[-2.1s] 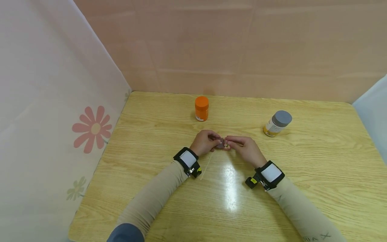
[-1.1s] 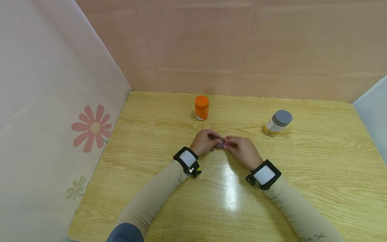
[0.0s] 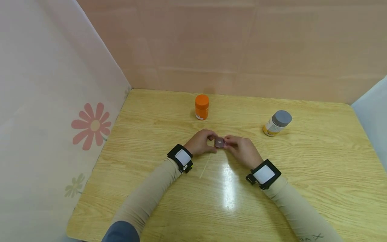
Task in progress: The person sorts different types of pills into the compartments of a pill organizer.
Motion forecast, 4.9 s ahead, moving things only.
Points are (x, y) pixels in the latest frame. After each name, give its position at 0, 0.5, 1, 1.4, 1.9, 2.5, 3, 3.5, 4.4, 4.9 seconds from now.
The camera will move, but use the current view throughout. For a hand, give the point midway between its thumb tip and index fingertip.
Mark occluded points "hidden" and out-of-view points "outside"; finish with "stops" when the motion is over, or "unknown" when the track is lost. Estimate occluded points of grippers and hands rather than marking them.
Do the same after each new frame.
left hand: (222, 145) (221, 145) (220, 146) (220, 146) (219, 146) (219, 146) (220, 146) (220, 146) (220, 146) (205, 120)
right hand: (228, 144) (227, 144) (223, 147) (224, 148) (223, 146) (224, 135) (227, 137) (227, 137) (228, 144) (228, 145)

